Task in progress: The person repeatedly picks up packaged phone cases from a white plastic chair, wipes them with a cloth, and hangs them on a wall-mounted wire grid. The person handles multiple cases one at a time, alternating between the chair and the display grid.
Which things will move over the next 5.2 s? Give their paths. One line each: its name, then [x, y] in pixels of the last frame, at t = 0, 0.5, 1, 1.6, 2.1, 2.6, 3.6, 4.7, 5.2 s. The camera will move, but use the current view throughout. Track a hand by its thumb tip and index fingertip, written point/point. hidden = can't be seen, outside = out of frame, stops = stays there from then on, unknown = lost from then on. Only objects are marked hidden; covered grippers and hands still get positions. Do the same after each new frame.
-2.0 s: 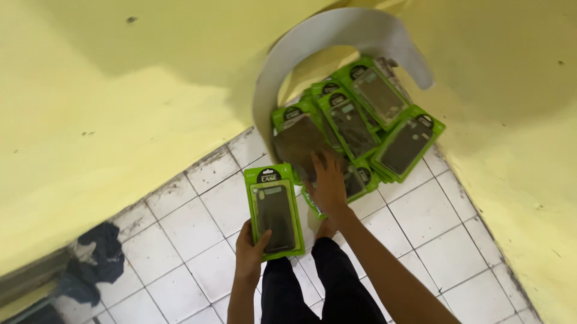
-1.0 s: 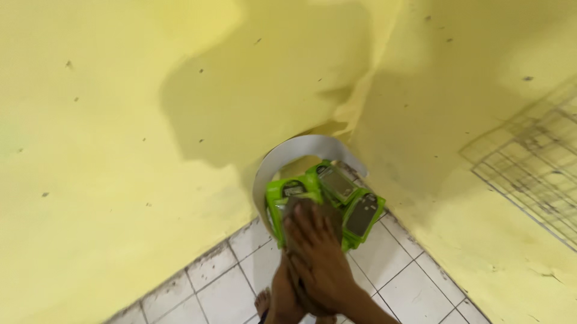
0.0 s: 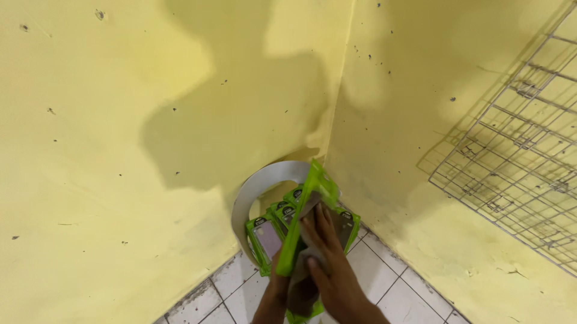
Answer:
gray-brown cloth: [308, 248] [322, 213] [297, 237] [308, 246] [293, 238] [286, 243] [281, 229] stops
black phone case in green package: [304, 221] [317, 252] [291, 214] [301, 254] [266, 285] [259, 279] outside outside hidden
left hand: [293, 236]/[300, 214] [283, 238]/[315, 226] [249, 212]/[292, 199] [297, 253]/[291, 229] [258, 275]/[260, 276] [254, 268]/[254, 270] outside unknown
right hand: [315, 265]/[309, 232] [303, 218]/[310, 175] [262, 288]/[275, 226] [314, 207]/[302, 210] [290, 237]/[290, 223] [278, 259]/[275, 237] [208, 315]/[212, 318] outside unknown

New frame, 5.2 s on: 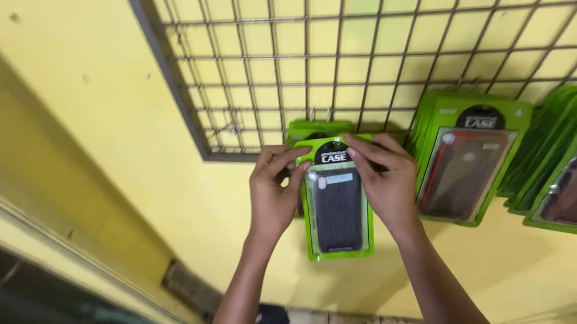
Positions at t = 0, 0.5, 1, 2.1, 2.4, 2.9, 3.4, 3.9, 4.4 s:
black phone case in green package: [335, 198] [289, 155] [300, 163] hidden hidden hidden hidden hidden hidden
left hand: [308, 168]/[309, 151] [275, 121]/[277, 108] [288, 144]/[289, 128] outside outside outside outside outside outside
right hand: [351, 152]/[350, 134] [305, 115]/[304, 101] [319, 155]/[321, 134] outside outside outside outside outside outside

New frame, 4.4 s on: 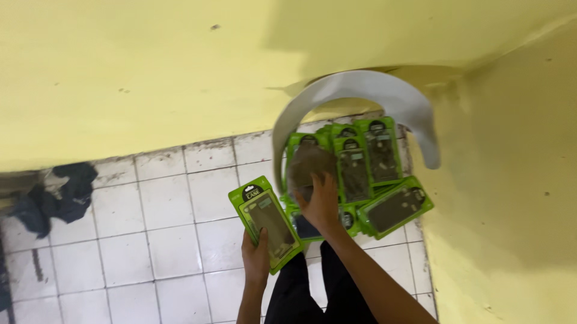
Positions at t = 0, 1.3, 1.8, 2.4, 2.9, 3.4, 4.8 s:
gray-brown cloth: [310, 169] [305, 210] [197, 261] [170, 234] [336, 273] [436, 208] [378, 209]
translucent phone case in green package: [266, 224] [198, 217] [216, 210] [230, 252] [281, 220] [327, 201] [291, 186]
left hand: [264, 230]/[261, 222] [144, 224]/[175, 192] [146, 226]/[196, 202] [116, 241]/[196, 182] [225, 235]/[180, 175] [302, 210]/[303, 182] [248, 186]/[281, 163]
right hand: [297, 193]/[314, 174] [312, 219]/[306, 202] outside/[133, 299] outside/[142, 201] [313, 264]/[312, 243] [476, 204]/[444, 205] [376, 239]/[364, 205]

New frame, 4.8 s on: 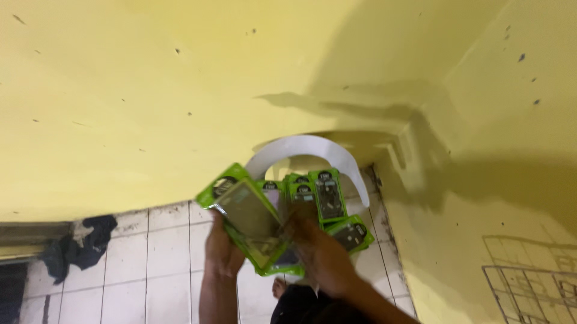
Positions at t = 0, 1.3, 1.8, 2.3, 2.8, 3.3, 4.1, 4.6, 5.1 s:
gray-brown cloth: [305, 229] [282, 219] stops
translucent phone case in green package: [247, 216] [244, 293] outside outside outside outside outside outside outside
left hand: [213, 212]/[239, 198] [211, 285]/[234, 273] outside outside outside outside outside outside outside
right hand: [301, 250]/[295, 227] [260, 257]/[260, 260] [166, 314]/[171, 315] outside outside outside outside outside outside

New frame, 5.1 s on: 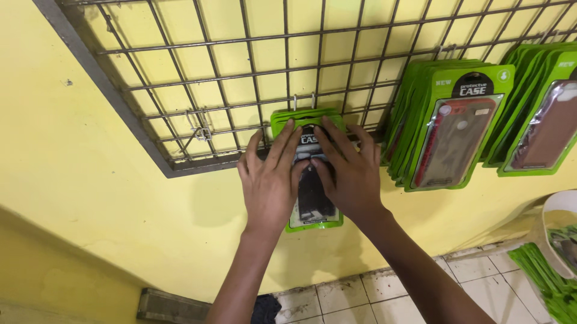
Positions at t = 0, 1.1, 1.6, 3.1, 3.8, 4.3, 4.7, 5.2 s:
left hand: [307, 160]/[297, 129] [300, 159]/[296, 128] [304, 157]/[296, 124] outside outside outside outside [569, 322]/[550, 316]
right hand: [314, 161]/[316, 129] [311, 163]/[311, 129] [314, 161]/[316, 128] outside outside outside outside outside

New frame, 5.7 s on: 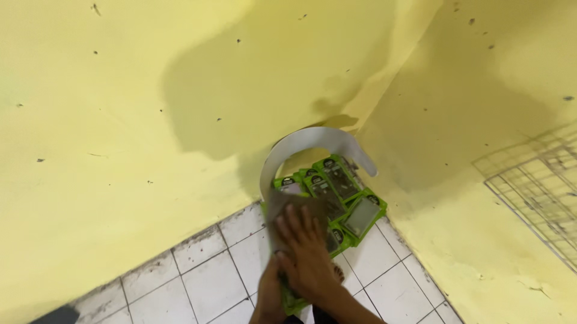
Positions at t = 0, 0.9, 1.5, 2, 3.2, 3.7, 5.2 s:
gray-brown cloth: [296, 225] [258, 264] [256, 253] [332, 263] [343, 204] [329, 183] hidden
dark phone case in green package: [288, 257] [246, 234] [243, 222] [284, 240] [309, 223] [314, 226] outside
left hand: [272, 256]/[289, 243] [255, 230]/[256, 202] [246, 235]/[232, 199] [277, 238]/[273, 229] [293, 222]/[303, 217] [298, 228]/[307, 224] outside
right hand: [277, 257]/[276, 220] [248, 306]/[246, 258] [258, 287]/[253, 244] [331, 249]/[328, 259] [349, 220]/[342, 203] [325, 201]/[325, 183] outside

